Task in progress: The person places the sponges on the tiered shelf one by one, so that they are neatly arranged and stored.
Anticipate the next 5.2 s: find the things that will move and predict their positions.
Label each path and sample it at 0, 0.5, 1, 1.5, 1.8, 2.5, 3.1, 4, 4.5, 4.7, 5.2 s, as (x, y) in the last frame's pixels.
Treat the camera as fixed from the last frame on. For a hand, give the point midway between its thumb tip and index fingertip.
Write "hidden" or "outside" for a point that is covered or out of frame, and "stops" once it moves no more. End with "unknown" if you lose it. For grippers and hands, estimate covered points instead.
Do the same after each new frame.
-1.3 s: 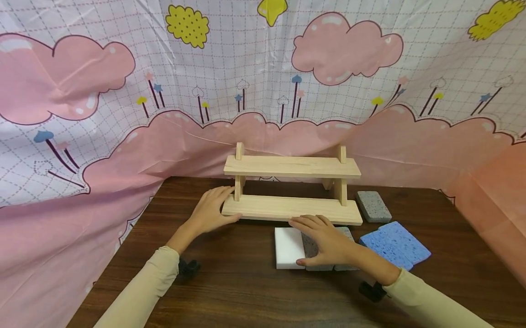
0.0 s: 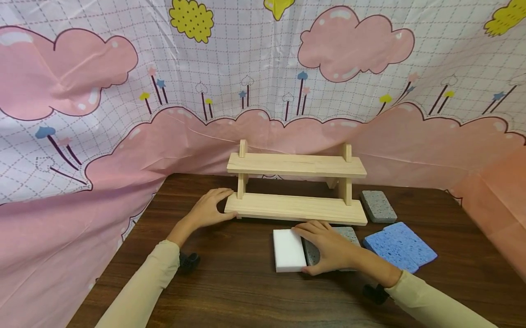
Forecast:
white sponge: (289, 250) (284, 252) (281, 253) (281, 248) (283, 238) (284, 209) (288, 171) (274, 147) (267, 149) (263, 149) (258, 154)
right hand: (299, 246) (293, 248) (291, 249) (291, 245) (293, 236) (297, 206) (300, 169) (286, 148) (279, 149) (276, 149) (271, 153)

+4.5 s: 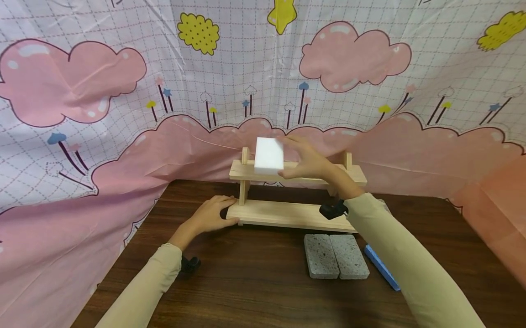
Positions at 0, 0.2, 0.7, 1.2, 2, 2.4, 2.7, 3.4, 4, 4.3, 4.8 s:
white sponge: (269, 156) (265, 156) (260, 161) (260, 164) stops
right hand: (281, 156) (278, 156) (272, 160) (273, 163) (272, 165) (272, 165) (272, 166) (273, 165) (272, 164) (274, 165) (280, 169)

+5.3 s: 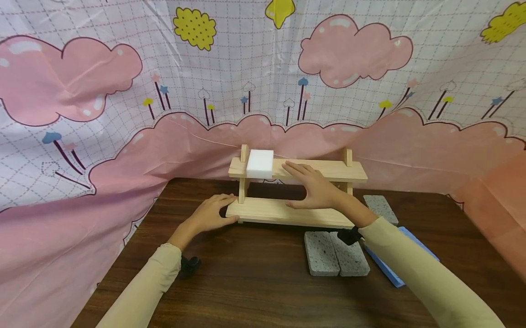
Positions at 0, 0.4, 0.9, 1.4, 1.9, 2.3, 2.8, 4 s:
right hand: (288, 184) (297, 201) (309, 229) (318, 247) (325, 250) (328, 249) (327, 250) (323, 256)

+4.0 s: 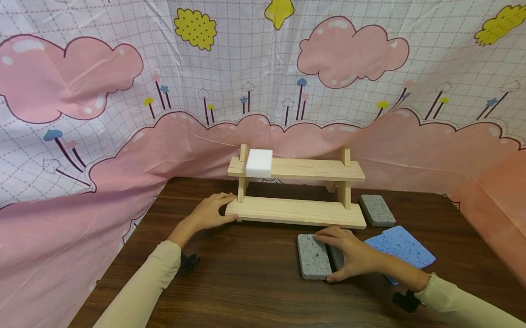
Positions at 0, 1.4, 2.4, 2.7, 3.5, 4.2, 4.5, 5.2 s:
gray speckled sponge: (314, 257) (303, 239) (314, 210) (315, 201) (315, 178) (313, 153) (309, 155) (302, 157)
right hand: (321, 254) (310, 237) (324, 210) (325, 202) (326, 179) (323, 155) (320, 156) (312, 158)

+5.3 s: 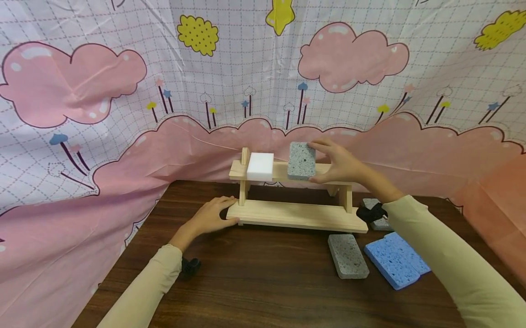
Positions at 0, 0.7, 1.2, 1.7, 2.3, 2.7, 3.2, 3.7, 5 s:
gray speckled sponge: (302, 160) (295, 161) (292, 163) (290, 165) (289, 166) stops
right hand: (312, 161) (305, 162) (302, 164) (300, 165) stops

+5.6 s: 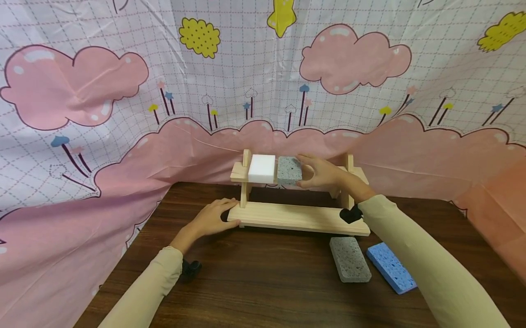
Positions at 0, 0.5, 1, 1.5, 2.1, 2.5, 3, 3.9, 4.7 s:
right hand: (299, 169) (304, 170) (311, 176) (320, 187) (328, 204) (333, 221) (341, 237) (350, 248) (352, 255)

